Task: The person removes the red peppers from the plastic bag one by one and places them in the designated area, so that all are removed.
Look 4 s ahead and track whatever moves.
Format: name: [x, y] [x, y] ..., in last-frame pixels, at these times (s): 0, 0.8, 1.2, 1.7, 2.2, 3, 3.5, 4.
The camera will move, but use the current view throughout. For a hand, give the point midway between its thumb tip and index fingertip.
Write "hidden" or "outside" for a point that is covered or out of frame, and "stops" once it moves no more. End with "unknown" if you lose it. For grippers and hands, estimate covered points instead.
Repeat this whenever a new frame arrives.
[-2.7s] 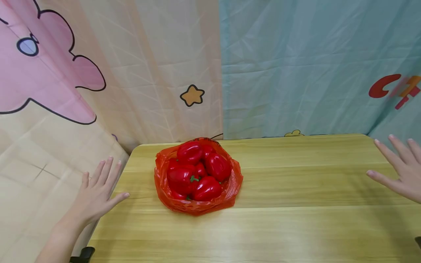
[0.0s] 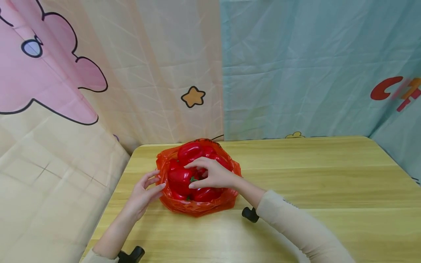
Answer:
red bell pepper: [182, 180] [182, 179] [183, 177] [196, 168] [208, 160] [239, 156] [253, 160] [259, 161]
right hand: [186, 178] [178, 177] [182, 174] [196, 166] [208, 159] [240, 154] [254, 157] [258, 158]

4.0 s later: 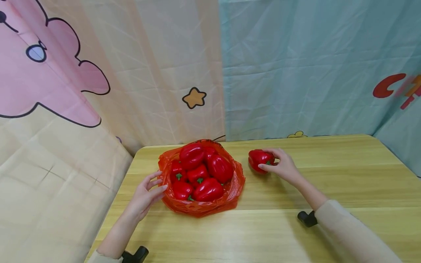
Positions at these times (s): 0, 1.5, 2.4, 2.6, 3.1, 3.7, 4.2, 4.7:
red bell pepper: [261, 161] [254, 147] [253, 145] stops
right hand: [260, 158] [253, 146] [252, 143] [249, 145] [234, 157] [222, 166] [218, 167] [217, 166]

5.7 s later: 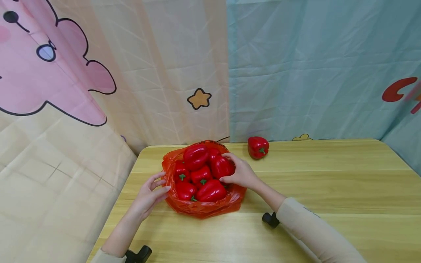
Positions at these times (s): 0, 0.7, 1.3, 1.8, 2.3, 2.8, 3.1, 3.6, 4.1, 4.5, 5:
red bell pepper: [222, 167] [222, 162] [228, 158] [236, 156] [248, 157] [260, 159] [266, 160] [275, 161] [282, 160] [283, 156] [281, 149]
right hand: [219, 168] [221, 163] [226, 157] [235, 155] [247, 154] [261, 156] [266, 157] [276, 157] [283, 155] [284, 150] [282, 143]

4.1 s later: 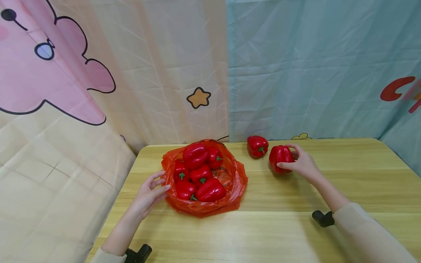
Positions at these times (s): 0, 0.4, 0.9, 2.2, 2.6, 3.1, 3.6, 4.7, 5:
red bell pepper: [281, 159] [282, 155] [281, 148] [278, 144] stops
right hand: [282, 154] [283, 149] [281, 142] [279, 136] [280, 136] [282, 130] [270, 129] [226, 139] [215, 142]

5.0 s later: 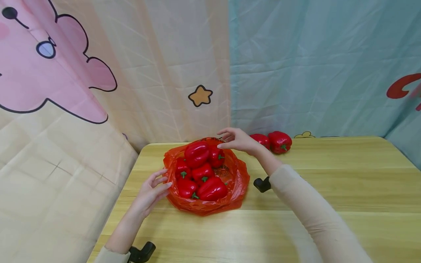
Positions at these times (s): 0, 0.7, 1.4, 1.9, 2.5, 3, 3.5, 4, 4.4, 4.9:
red bell pepper: [197, 153] [197, 153] [197, 154] [197, 154] [198, 153] [201, 149] [206, 149] [217, 149] [227, 149] [245, 145]
right hand: [217, 141] [200, 146] [196, 150] [196, 150] [198, 147] [202, 144] [208, 144] [221, 145] [231, 145] [249, 141]

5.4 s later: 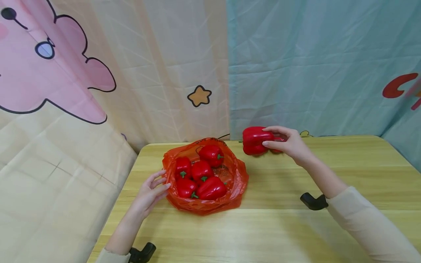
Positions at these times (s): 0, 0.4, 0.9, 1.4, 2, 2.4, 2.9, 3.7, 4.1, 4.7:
red bell pepper: [259, 140] [269, 139] [285, 138] [295, 139] [306, 143] [309, 147] [308, 148] [303, 142] [301, 139] [298, 137]
right hand: [263, 136] [275, 135] [291, 134] [301, 136] [313, 140] [316, 144] [314, 144] [310, 139] [307, 137] [304, 137]

